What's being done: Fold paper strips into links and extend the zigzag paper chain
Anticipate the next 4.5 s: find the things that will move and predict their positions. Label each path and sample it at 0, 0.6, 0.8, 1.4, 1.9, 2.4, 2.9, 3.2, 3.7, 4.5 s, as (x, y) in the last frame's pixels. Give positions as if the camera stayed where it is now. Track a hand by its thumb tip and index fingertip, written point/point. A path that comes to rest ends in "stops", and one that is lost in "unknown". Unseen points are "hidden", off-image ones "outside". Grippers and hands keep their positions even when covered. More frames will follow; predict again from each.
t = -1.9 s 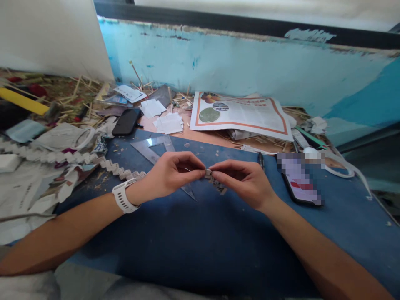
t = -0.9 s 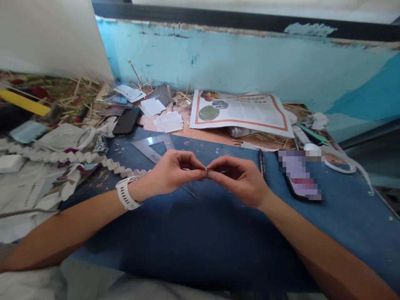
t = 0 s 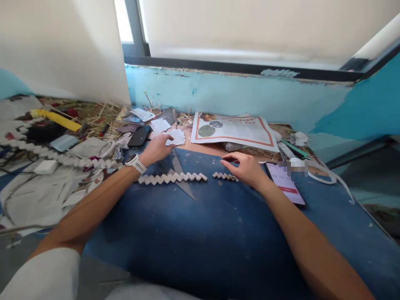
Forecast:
small paper strip: hidden (177, 135) (176, 135) (187, 145) (203, 157) (202, 158) (204, 158) (207, 152) (211, 151) (201, 158)
left hand: (173, 145)/(173, 141) (178, 141)/(175, 135) (178, 135)/(175, 136) (193, 141)/(193, 147) (201, 152)/(201, 152) (192, 155)/(198, 153) (194, 152)/(196, 151) (196, 149)/(197, 153) (176, 138)/(173, 133) (192, 153)/(196, 157)
right hand: (220, 161)/(218, 162) (216, 162)/(213, 163) (206, 177)/(203, 170) (189, 166)/(187, 159) (201, 157)/(203, 157) (212, 158)/(208, 157) (215, 159)/(208, 155) (210, 155)/(214, 153) (212, 152)/(214, 151) (216, 162)/(207, 162)

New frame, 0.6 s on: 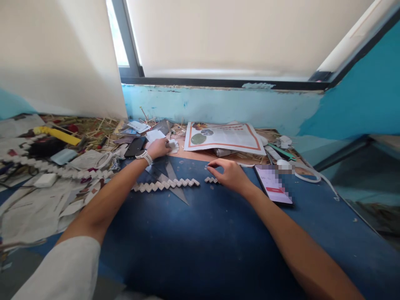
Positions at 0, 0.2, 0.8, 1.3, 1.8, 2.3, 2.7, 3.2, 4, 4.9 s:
small paper strip: (171, 144) (170, 144) (178, 153) (193, 163) (192, 164) (194, 164) (196, 158) (201, 158) (192, 164) (192, 165)
left hand: (172, 149)/(170, 144) (172, 144)/(169, 146) (183, 149)/(184, 155) (189, 158)/(192, 158) (183, 161)/(188, 160) (184, 159)/(186, 158) (185, 155)/(188, 160) (170, 147)/(167, 142) (183, 160)/(187, 164) (189, 166)/(190, 164)
right hand: (207, 167)/(205, 169) (199, 182)/(196, 176) (181, 172)/(180, 166) (190, 163)/(193, 163) (201, 163)/(197, 162) (203, 164)/(197, 161) (199, 161)/(203, 159) (201, 158)/(204, 157) (206, 167)/(197, 167) (194, 167)/(196, 161)

